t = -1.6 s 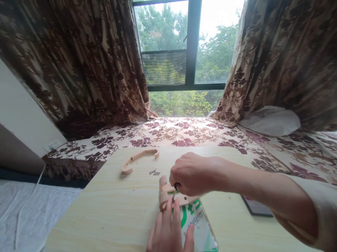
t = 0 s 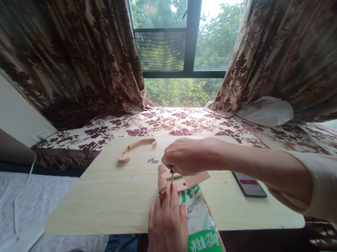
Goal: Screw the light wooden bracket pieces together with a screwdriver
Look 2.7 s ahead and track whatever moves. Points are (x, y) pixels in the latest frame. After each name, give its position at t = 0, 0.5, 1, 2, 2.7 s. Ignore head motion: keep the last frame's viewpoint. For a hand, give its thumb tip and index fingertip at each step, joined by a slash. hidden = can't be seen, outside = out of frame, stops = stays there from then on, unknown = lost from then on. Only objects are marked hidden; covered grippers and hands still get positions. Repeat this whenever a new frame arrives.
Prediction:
small screwdriver with black handle: (172, 171) (172, 170) (171, 175) (174, 171) (172, 178)

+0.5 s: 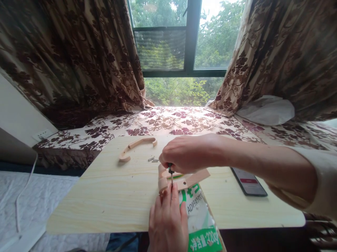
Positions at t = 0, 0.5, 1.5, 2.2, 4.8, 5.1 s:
small screwdriver with black handle: (172, 169) (170, 174) (173, 169) (171, 177) stops
right hand: (175, 164)/(170, 168) (174, 167)/(174, 174) (178, 165)/(178, 169) (172, 168)/(175, 170) (180, 172)/(178, 173) (177, 171)/(177, 175)

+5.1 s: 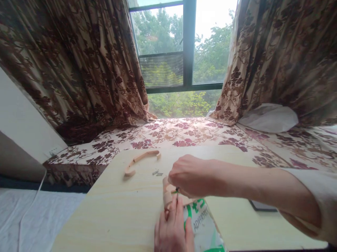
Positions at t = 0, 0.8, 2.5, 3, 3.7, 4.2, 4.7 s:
small screwdriver with black handle: (177, 190) (178, 185) (179, 173) stops
right hand: (182, 184)/(183, 188) (184, 180)/(178, 184) (179, 174)/(178, 172) (175, 171)/(181, 173) (176, 173)/(182, 175) (176, 172)/(182, 173) (175, 175)/(186, 174)

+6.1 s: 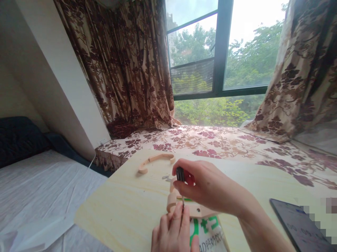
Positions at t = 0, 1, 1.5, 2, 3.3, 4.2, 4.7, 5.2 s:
right hand: (178, 182)/(184, 183) (179, 188)/(187, 194) (180, 190)/(178, 188) (181, 182)/(182, 185) (177, 174)/(189, 179) (178, 176)/(189, 182) (177, 179)/(189, 183) (173, 179)/(183, 180)

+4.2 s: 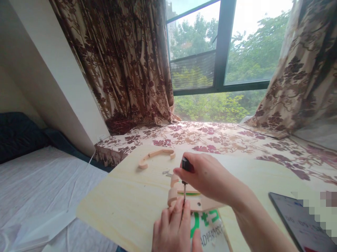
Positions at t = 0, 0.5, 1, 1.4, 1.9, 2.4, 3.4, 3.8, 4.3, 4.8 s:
small screwdriver with black handle: (185, 176) (185, 175) (184, 176) (192, 180) (188, 180) (187, 180) (184, 180) (184, 178) (184, 178) (186, 177)
left hand: (187, 224)/(187, 202) (186, 225)/(187, 202) (188, 226)/(188, 202) (186, 223)/(188, 200) (188, 223)/(190, 200) (188, 222)/(190, 198) (188, 222)/(190, 198) (189, 223)/(190, 198) (191, 227)/(195, 201) (191, 221)/(190, 198)
right hand: (179, 172)/(190, 177) (178, 175)/(191, 178) (174, 174)/(184, 175) (199, 180)/(191, 182) (195, 179)/(186, 184) (190, 185)/(189, 183) (188, 180)/(184, 180) (186, 176)/(182, 176) (181, 182)/(184, 181) (183, 180)/(186, 182)

